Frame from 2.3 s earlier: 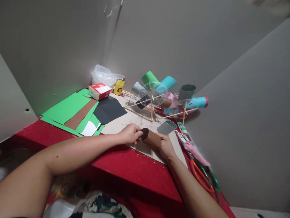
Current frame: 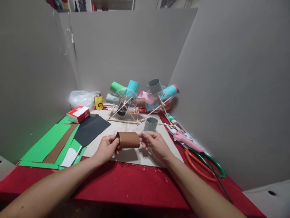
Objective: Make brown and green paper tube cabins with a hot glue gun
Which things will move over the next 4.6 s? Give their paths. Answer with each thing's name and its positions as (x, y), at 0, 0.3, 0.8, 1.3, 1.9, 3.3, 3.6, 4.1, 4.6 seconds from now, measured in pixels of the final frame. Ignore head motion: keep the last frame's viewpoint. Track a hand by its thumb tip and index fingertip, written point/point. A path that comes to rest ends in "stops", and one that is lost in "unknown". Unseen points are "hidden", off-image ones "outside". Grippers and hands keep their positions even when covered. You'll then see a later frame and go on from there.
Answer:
brown paper tube: (129, 140) (124, 135) (127, 141) (130, 144) (126, 139) (130, 142) (127, 139) (130, 142) (135, 147)
left hand: (123, 139)/(120, 147) (121, 141)/(120, 144) (122, 148)/(122, 149) (126, 149)/(122, 152) (124, 144)/(122, 148) (126, 145)/(122, 151) (125, 144)/(123, 148) (126, 146)/(123, 152) (130, 147)/(127, 154)
right hand: (142, 132)/(138, 137) (142, 133)/(137, 139) (139, 140)/(136, 131) (142, 141)/(134, 137) (138, 143)/(141, 154) (137, 147)/(139, 154) (136, 140)/(138, 152) (138, 148)/(140, 156) (136, 149)/(138, 155)

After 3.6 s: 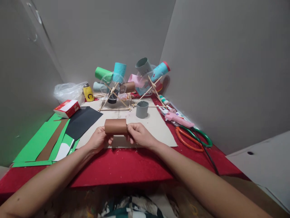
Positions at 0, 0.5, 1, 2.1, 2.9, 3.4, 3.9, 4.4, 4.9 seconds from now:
brown paper tube: (116, 127) (119, 130) (123, 134) (127, 140) (119, 128) (119, 130) (115, 126) (116, 127) (123, 120)
left hand: (115, 132)/(113, 136) (116, 134)/(113, 140) (118, 134)/(117, 141) (114, 134)/(113, 145) (111, 127)/(110, 137) (112, 127)/(113, 137) (110, 128)/(109, 134) (110, 132)/(111, 135) (106, 123)/(110, 127)
right hand: (124, 126)/(128, 138) (128, 134)/(130, 141) (124, 135)/(127, 140) (122, 142)/(122, 136) (126, 128)/(126, 131) (124, 133)/(123, 114) (128, 123)/(126, 115) (125, 134)/(123, 138) (127, 125)/(134, 133)

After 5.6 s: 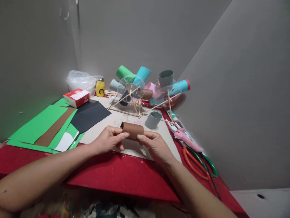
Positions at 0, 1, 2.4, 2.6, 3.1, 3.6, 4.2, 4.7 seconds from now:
left hand: (131, 135)/(127, 144) (132, 135)/(132, 136) (131, 134)/(132, 137) (132, 135)/(132, 138) (132, 135)/(133, 137) (127, 125)/(127, 134) (130, 132)/(128, 138) (126, 137)/(131, 133)
right hand: (138, 136)/(139, 142) (135, 137)/(138, 146) (139, 135)/(141, 150) (138, 136)/(139, 147) (136, 136)/(139, 146) (138, 134)/(139, 141) (137, 135)/(139, 143) (143, 132)/(138, 134)

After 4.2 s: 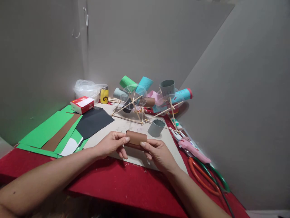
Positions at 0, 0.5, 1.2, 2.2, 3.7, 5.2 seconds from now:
brown paper tube: (136, 140) (139, 137) (139, 144) (135, 147) (137, 141) (136, 139)
left hand: (133, 139)/(131, 146) (129, 144)/(134, 141) (130, 140)/(132, 134) (128, 140)/(132, 138) (125, 134)/(128, 130) (135, 141)/(137, 139)
right hand: (140, 143)/(142, 150) (147, 140)/(141, 142) (149, 143)/(144, 146) (143, 144)/(140, 149) (144, 140)/(145, 146) (142, 140)/(141, 148)

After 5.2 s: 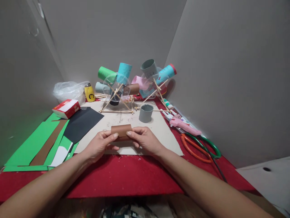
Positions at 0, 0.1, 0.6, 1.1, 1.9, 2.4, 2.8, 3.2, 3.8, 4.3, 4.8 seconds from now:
brown paper tube: (121, 133) (122, 132) (122, 132) (123, 133) (117, 134) (113, 131) (117, 127) (120, 126) (122, 127) (119, 128) (120, 129)
short gray paper tube: (146, 113) (146, 113) (146, 113) (146, 113) (146, 113) (142, 114) (130, 124) (128, 121) (134, 110) (128, 113) (128, 113)
left hand: (119, 136)/(124, 132) (119, 135)/(124, 133) (119, 134)/(123, 131) (120, 136)/(122, 131) (117, 133)/(122, 133) (113, 137)/(110, 143) (118, 133)/(118, 137) (122, 131)/(119, 134) (124, 129)/(123, 132) (117, 126)/(120, 124) (116, 129)/(121, 126)
right hand: (127, 132)/(129, 140) (127, 132)/(128, 139) (128, 131)/(130, 138) (128, 131)/(129, 138) (133, 125)/(134, 129) (142, 117)/(140, 116) (133, 129)/(130, 127) (133, 129)/(129, 126) (140, 118)/(136, 111) (127, 127)/(129, 136) (126, 130)/(127, 135)

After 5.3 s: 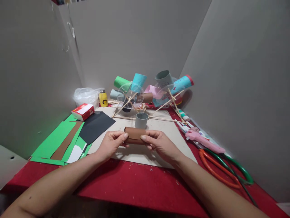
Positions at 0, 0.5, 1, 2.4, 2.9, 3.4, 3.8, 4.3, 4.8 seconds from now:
brown paper tube: (135, 136) (135, 135) (134, 136) (138, 136) (136, 146) (135, 144) (136, 146) (140, 150) (141, 153)
left hand: (131, 135)/(132, 140) (131, 136)/(132, 141) (129, 137)/(136, 135) (125, 133)/(129, 130) (127, 148)/(136, 146) (124, 139)/(132, 138) (130, 145)/(131, 148) (129, 148)/(130, 153) (128, 150)/(131, 156)
right hand: (141, 137)/(141, 140) (141, 137)/(141, 140) (139, 139)/(139, 142) (143, 134)/(145, 140) (140, 141)/(143, 147) (144, 132)/(145, 141) (141, 144)/(137, 141) (140, 148)/(139, 149) (137, 151)/(137, 153)

